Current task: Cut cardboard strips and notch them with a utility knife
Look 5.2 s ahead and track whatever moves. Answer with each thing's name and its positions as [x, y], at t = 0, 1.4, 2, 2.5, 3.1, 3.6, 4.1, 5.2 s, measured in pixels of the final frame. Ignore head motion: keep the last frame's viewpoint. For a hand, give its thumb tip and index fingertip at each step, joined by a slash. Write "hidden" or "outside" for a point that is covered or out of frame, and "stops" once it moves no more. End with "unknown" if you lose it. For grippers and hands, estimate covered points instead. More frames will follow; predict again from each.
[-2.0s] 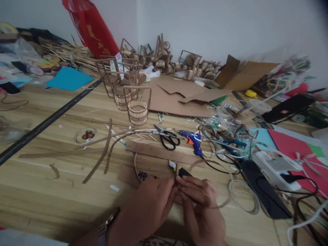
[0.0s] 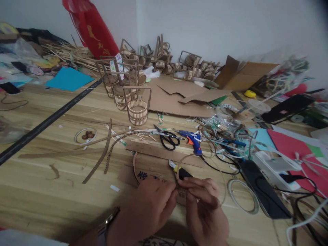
narrow corrugated cardboard strip: [135, 171] [135, 172] [135, 172] [129, 168] [134, 165] [134, 160] [137, 158] [134, 165]
thin brown paper liner strip: [219, 171] [206, 176] [212, 178] [214, 192] [204, 179] [198, 168] [197, 168] [185, 155]
left hand: [175, 189]/[173, 198] [173, 187]/[174, 192] [172, 190]/[175, 197] [166, 187]/[172, 188] [172, 175]/[174, 183] [177, 181]/[172, 190] [178, 178]/[170, 187] [181, 182]/[172, 191]
right hand: [188, 188]/[185, 193] [186, 187]/[180, 192] [188, 191]/[187, 192] [183, 182]/[177, 179] [179, 180]/[176, 183] [181, 186]/[177, 186] [179, 188]/[172, 188] [182, 184]/[176, 188]

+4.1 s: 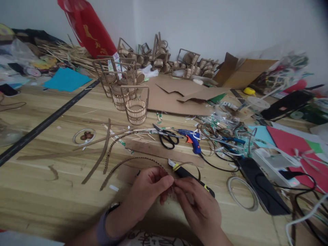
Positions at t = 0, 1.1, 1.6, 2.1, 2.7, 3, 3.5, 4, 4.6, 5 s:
narrow corrugated cardboard strip: [135, 157] [132, 164] [133, 159] [130, 164] [136, 154] [142, 147] [148, 136] [156, 135] [150, 138] [143, 155]
thin brown paper liner strip: [195, 166] [183, 153] [187, 170] [188, 172] [189, 171] [189, 170] [194, 173] [194, 174] [193, 173] [191, 172]
left hand: [177, 177]/[169, 186] [180, 181]/[171, 190] [171, 180]/[168, 189] [169, 181]/[169, 190] [168, 181]/[169, 192] [166, 180]/[167, 191] [167, 183]/[173, 186] [170, 181]/[173, 185] [175, 179]/[171, 184] [174, 187]/[169, 187]
right hand: [178, 187]/[171, 186] [181, 183]/[175, 187] [177, 182]/[173, 189] [175, 183]/[175, 193] [177, 183]/[177, 194] [177, 182]/[177, 192] [177, 180]/[175, 188] [176, 180]/[174, 192] [176, 180]/[172, 183] [178, 182]/[175, 189]

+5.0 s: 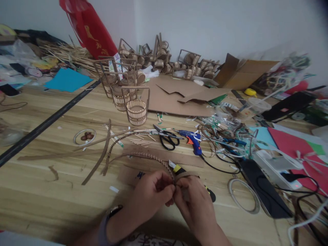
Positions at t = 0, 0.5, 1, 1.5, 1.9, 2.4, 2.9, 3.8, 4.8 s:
narrow corrugated cardboard strip: [143, 156] [145, 152] [143, 157] [153, 150] [125, 167] [99, 148] [104, 149] [114, 152] [114, 152]
thin brown paper liner strip: [192, 174] [190, 160] [185, 157] [175, 155] [198, 168] [208, 159] [213, 140] hidden hidden
yellow and black utility knife: [184, 172] [184, 172] [184, 172] [184, 172] [184, 172] [184, 172] [184, 172] [211, 170] [197, 176]
wide printed cardboard piece: [136, 176] [136, 176] [136, 176] [136, 176] [136, 176] [136, 176] [136, 176] [171, 181] [170, 174]
left hand: [175, 189]/[170, 189] [174, 188]/[169, 191] [176, 188]/[171, 197] [167, 188]/[164, 204] [136, 201]/[143, 220] [94, 163]/[98, 166] unknown
right hand: [178, 184]/[176, 191] [178, 186]/[172, 186] [180, 186]/[172, 182] [196, 175]/[191, 176] [228, 180]/[220, 183] [237, 171]/[231, 172] [219, 147]/[223, 135] [210, 167]/[204, 161] [190, 166]/[190, 171]

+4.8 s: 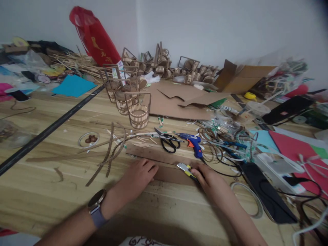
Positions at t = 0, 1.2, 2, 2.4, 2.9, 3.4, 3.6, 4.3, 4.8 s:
yellow and black utility knife: [197, 178] [221, 176] [236, 185] stops
wide printed cardboard piece: [170, 176] [169, 182] stops
long plain cardboard strip: [165, 157] [169, 158] [171, 172] [169, 173] stops
left hand: [149, 177]/[155, 172] [144, 158]/[149, 153] [145, 172]/[151, 165] [140, 171]/[147, 166] [138, 171]/[145, 167] [134, 170]/[144, 167] [133, 169]/[144, 167] [129, 168]/[144, 167] [127, 167]/[144, 166]
right hand: [191, 169]/[191, 174] [208, 174]/[209, 170] [199, 183]/[194, 170] [199, 182]/[192, 171] [199, 182]/[192, 173] [200, 181]/[192, 172] [200, 181]/[192, 172] [206, 183]/[195, 172] [206, 183]/[195, 172]

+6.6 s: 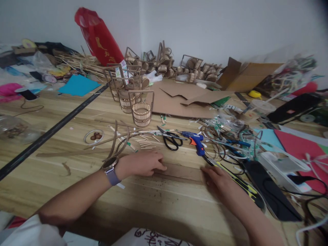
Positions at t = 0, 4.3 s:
long plain cardboard strip: [173, 172] [186, 173]
left hand: [153, 169]/[166, 171] [178, 170]/[176, 173]
right hand: [209, 179]/[199, 168] [177, 180]/[179, 184]

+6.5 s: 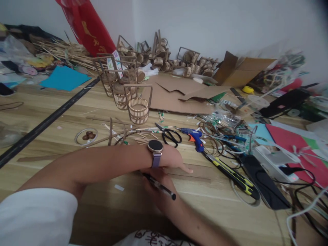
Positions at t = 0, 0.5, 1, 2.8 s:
black and clear pen: [159, 186] [199, 192] [250, 206] [253, 196]
left hand: [196, 175]/[173, 167] [195, 175]/[172, 171] [192, 177]/[174, 173] [194, 174]/[169, 173]
right hand: [146, 178]/[136, 172] [179, 181]/[173, 179] [222, 188]/[221, 188] [226, 176]/[221, 173]

